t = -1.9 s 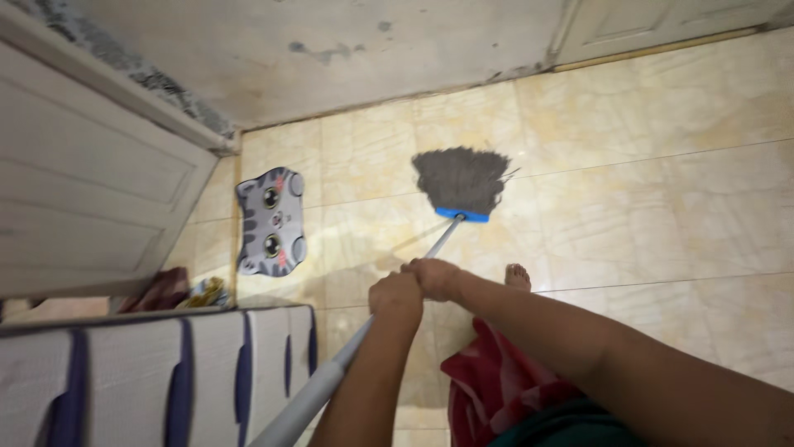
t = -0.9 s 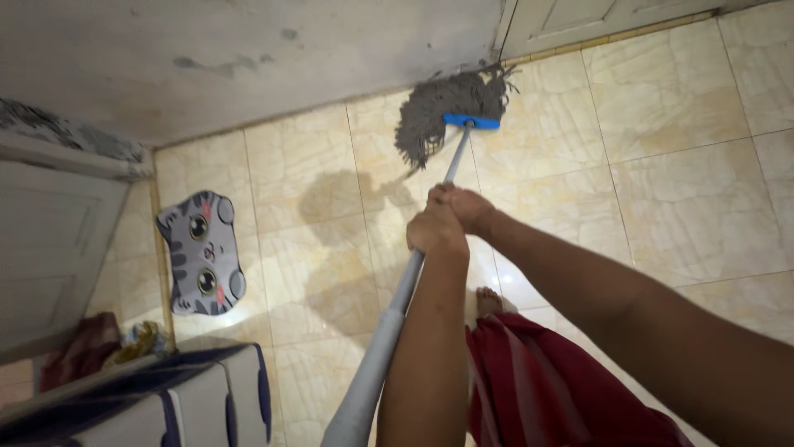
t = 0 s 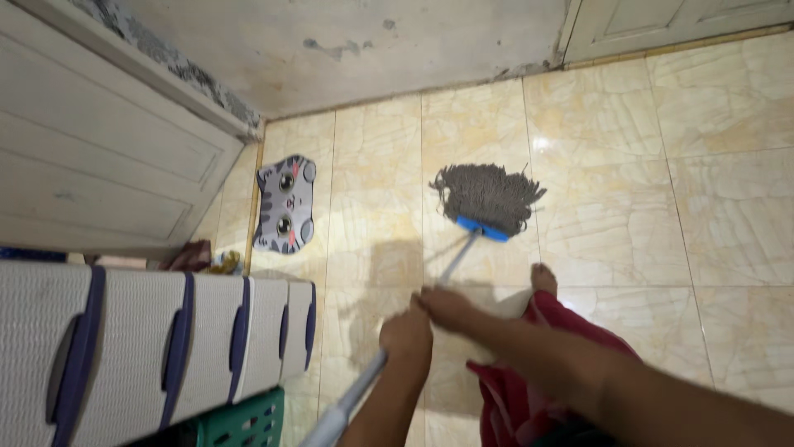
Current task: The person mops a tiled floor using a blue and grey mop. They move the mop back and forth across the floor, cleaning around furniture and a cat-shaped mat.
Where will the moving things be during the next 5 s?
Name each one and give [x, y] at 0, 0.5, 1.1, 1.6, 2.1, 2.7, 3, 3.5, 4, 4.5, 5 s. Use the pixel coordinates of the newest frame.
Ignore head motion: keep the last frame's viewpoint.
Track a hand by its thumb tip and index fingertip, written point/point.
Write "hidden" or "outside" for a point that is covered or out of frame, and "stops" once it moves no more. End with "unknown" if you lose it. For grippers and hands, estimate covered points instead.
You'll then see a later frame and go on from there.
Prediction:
blue and grey string mop: [480, 230] [531, 139] [617, 111] [546, 186] [583, 158] [789, 56] outside [708, 136] outside outside outside
left hand: [417, 323]/[411, 303] [501, 223]/[494, 225] [555, 195]/[549, 189] [435, 262]/[438, 248] [472, 231]/[472, 214] [685, 149]/[672, 142] [696, 169]/[683, 163] [568, 230]/[564, 214] [671, 176]/[664, 171] outside outside
right hand: [423, 306]/[415, 300] [495, 218]/[497, 213] [550, 184]/[552, 181] [456, 261]/[441, 254] [493, 229]/[478, 219] [674, 134]/[670, 135] [687, 159]/[682, 159] [580, 225]/[571, 220] [676, 177]/[666, 174] outside outside

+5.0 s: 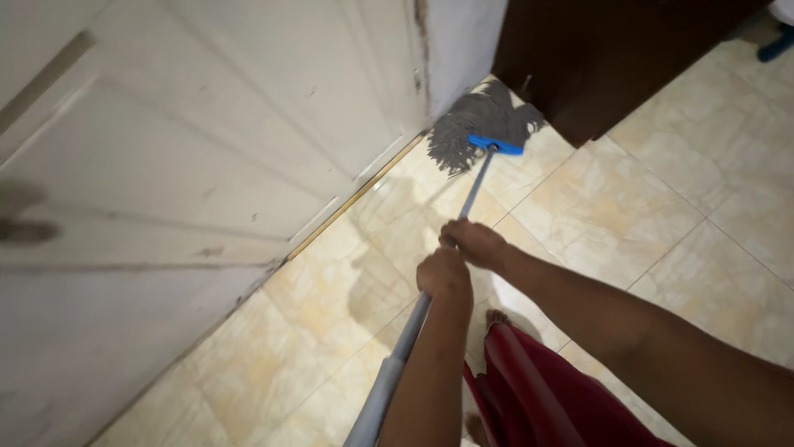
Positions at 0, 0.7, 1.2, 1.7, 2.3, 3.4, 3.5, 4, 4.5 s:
blue and grey string mop: [494, 147] [391, 302] [479, 213] [540, 197] [557, 224] [433, 301] [443, 291] [556, 185] [525, 200]
left hand: [452, 268]/[442, 259] [310, 407]/[314, 389] [447, 280]/[438, 265] [445, 325]/[453, 307] [466, 296]/[473, 285] [351, 397]/[352, 400] [368, 377]/[367, 385] [499, 257]/[496, 256] [481, 284]/[475, 281]
right hand: [447, 245]/[449, 247] [332, 381]/[326, 385] [444, 276]/[440, 270] [464, 301]/[458, 295] [480, 285]/[469, 275] [370, 379]/[359, 373] [382, 357]/[370, 353] [509, 241]/[495, 234] [486, 273]/[475, 266]

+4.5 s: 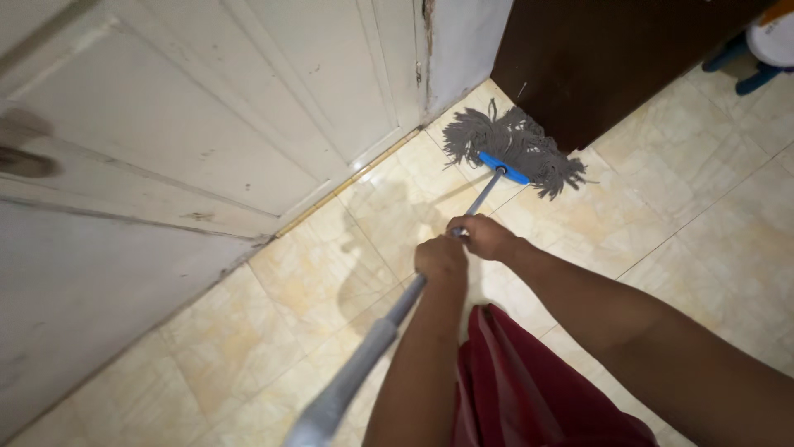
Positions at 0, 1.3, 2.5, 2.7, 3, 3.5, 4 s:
blue and grey string mop: [502, 169] [384, 289] [446, 258] [389, 308] [383, 319] [498, 247] [571, 221]
left hand: [453, 250]/[448, 247] [274, 381]/[284, 371] [349, 374]/[361, 352] [268, 443]/[273, 427] outside/[261, 439] [402, 326]/[399, 320] [516, 308]/[506, 298]
right hand: [459, 241]/[448, 234] [313, 357]/[307, 351] [382, 342]/[373, 340] [306, 407]/[302, 400] [292, 425]/[288, 420] [419, 307]/[411, 306] [523, 290]/[511, 286]

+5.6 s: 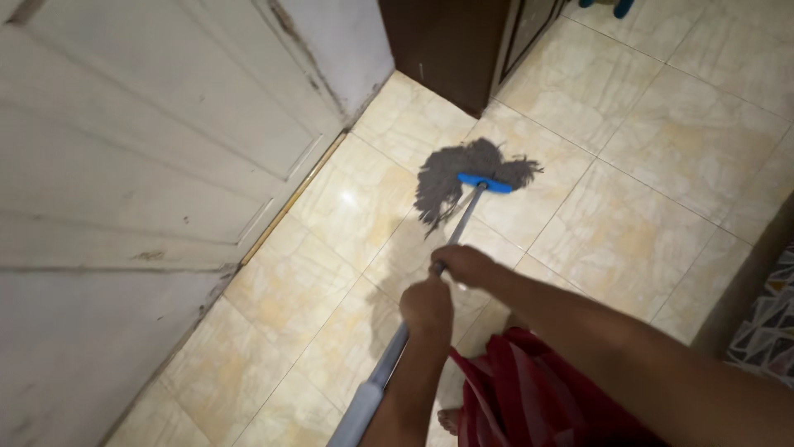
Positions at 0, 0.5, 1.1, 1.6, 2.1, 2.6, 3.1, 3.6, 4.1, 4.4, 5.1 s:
blue and grey string mop: [484, 184] [564, 129] [416, 221] [292, 357] [260, 304] [244, 228] [202, 307] [202, 286] [197, 352] [209, 322] [203, 314]
left hand: [435, 290]/[428, 268] [526, 230]/[516, 219] [386, 323]/[382, 316] outside [266, 420]/[269, 417] [239, 336]/[241, 332] outside/[183, 442] [212, 343]/[216, 333] outside/[178, 442] [185, 386]/[190, 383] [180, 445]/[180, 425]
right hand: [444, 268]/[437, 269] [520, 214]/[519, 205] [383, 300]/[384, 298] outside [283, 384]/[278, 388] [266, 310]/[260, 312] [220, 405]/[212, 410] [229, 328]/[220, 322] [185, 434]/[186, 420] [191, 384]/[190, 376] [191, 426]/[193, 413]

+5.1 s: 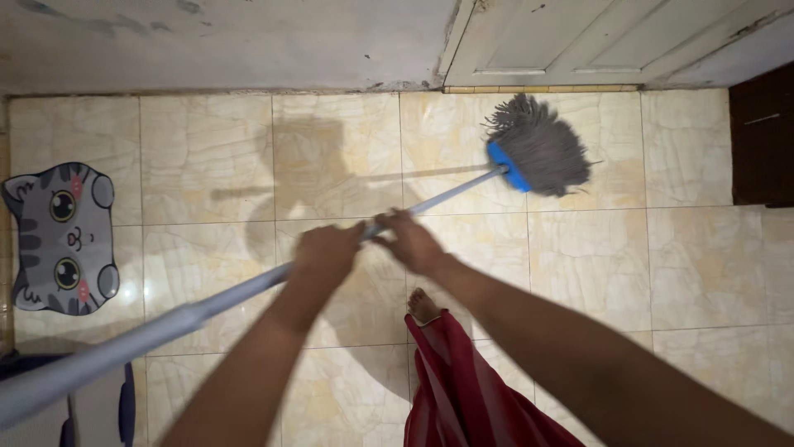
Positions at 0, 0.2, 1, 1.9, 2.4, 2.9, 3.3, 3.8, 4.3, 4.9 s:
blue and grey string mop: [506, 168] [475, 178] [609, 149] [728, 171] outside outside [764, 201] [554, 240] [597, 281] [777, 314]
left hand: [354, 247]/[360, 226] [326, 252]/[335, 230] [516, 234]/[511, 210] [567, 230]/[564, 217] [664, 262]/[657, 251] [692, 240]/[694, 232] [626, 252]/[617, 238] [373, 307]/[381, 278] [426, 318]/[441, 291] [646, 332]/[630, 324]
right hand: [371, 240]/[372, 226] [346, 247]/[350, 229] [515, 225]/[515, 204] [578, 229]/[578, 213] [661, 261]/[655, 247] [685, 234]/[681, 220] [622, 247]/[617, 234] [380, 292]/[389, 277] [440, 318]/[443, 301] [643, 328]/[643, 313]

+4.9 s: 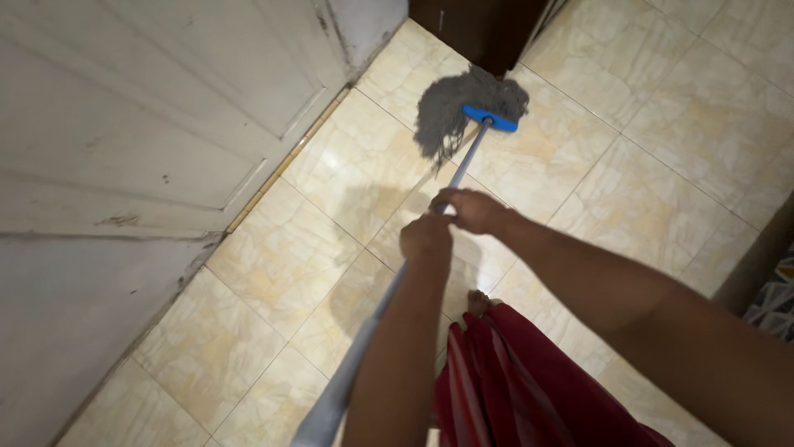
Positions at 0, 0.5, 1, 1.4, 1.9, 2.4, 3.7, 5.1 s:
blue and grey string mop: [489, 120] [451, 179] [378, 318] [429, 247] [545, 146] [513, 208] [623, 128] [505, 275]
left hand: [437, 225]/[433, 226] [400, 282]/[395, 281] outside [329, 384]/[333, 362] [496, 233]/[483, 229] [451, 310]/[445, 300] [555, 194]/[548, 195] [420, 428]/[412, 403]
right hand: [441, 219]/[432, 209] [405, 275]/[398, 263] outside/[301, 441] [351, 368]/[350, 351] [497, 231]/[487, 220] [456, 307]/[449, 297] [559, 198]/[551, 182] [429, 408]/[425, 388]

